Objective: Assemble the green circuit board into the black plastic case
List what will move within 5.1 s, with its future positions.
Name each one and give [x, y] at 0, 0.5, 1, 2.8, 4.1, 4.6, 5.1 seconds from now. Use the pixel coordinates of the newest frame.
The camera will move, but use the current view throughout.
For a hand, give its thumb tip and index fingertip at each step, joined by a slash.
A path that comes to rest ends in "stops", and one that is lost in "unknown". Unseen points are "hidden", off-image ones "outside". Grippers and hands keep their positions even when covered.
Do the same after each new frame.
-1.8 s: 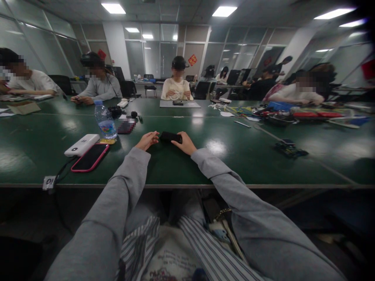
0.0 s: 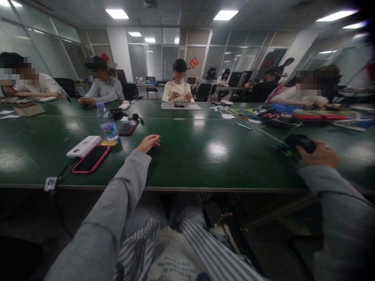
black plastic case: hidden hidden [280, 142] [278, 140] hidden [272, 142] hidden
green circuit board: [291, 152] [281, 150] [275, 149] [273, 148] hidden [268, 150] hidden

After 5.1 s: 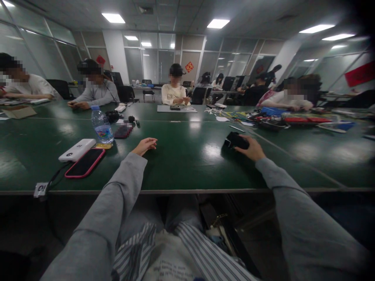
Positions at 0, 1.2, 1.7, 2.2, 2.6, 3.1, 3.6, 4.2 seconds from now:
black plastic case: hidden [177, 139] [168, 142] [166, 148] [163, 144] [163, 143] [163, 138] [176, 138]
green circuit board: hidden [169, 148] [165, 149] [159, 148] [163, 147] [160, 148] [159, 146] [162, 143]
left hand: [156, 142]/[157, 141] [163, 146]/[162, 143] [155, 143]/[158, 143] [151, 139]/[154, 138] [161, 145]/[159, 141] [154, 141]/[152, 137] stops

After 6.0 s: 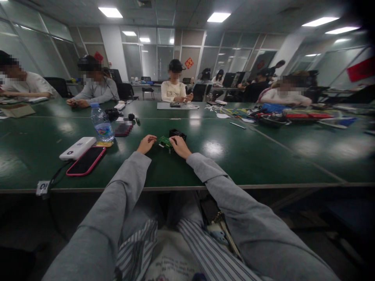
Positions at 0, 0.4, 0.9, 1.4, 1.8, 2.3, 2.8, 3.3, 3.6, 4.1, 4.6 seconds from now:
right hand: [170, 139]/[170, 140] [176, 135]/[174, 136] [178, 135]/[183, 133] [171, 140]/[171, 139] [168, 142]/[171, 145] [166, 144]/[169, 147] [166, 144]/[169, 144] [169, 145]/[169, 140] [168, 147]/[166, 144] [163, 151]/[163, 148] [171, 139]/[171, 141]

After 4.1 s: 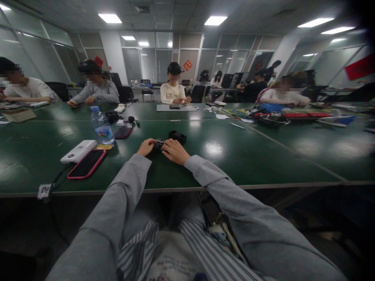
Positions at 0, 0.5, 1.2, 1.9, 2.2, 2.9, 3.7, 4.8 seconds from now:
left hand: [153, 144]/[157, 143] [155, 143]/[157, 143] [156, 144]/[157, 143] [156, 144]/[157, 144] [155, 145]/[158, 144] [154, 144]/[158, 144] [154, 144]/[158, 143] [163, 151]/[162, 138]
right hand: [163, 152]/[163, 149] [171, 141]/[171, 143] [168, 144]/[169, 146] [169, 144]/[169, 146] [169, 144]/[169, 146] [169, 144]/[168, 146] [179, 137]/[181, 135] [180, 136]/[181, 137]

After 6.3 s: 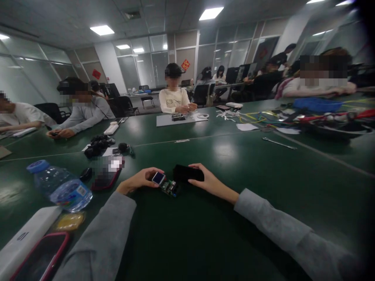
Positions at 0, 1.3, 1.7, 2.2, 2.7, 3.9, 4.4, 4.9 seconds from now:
black plastic case: [189, 174] [181, 177] [179, 182] [181, 183] [181, 181] hidden outside outside
green circuit board: [166, 183] [162, 174] [160, 176] [160, 179] [163, 184] stops
left hand: [157, 187]/[163, 173] [156, 177]/[155, 164] [154, 177]/[155, 165] [154, 179]/[156, 166] [156, 183]/[159, 168] [154, 183]/[158, 169] [150, 182]/[157, 169] [150, 174]/[155, 167]

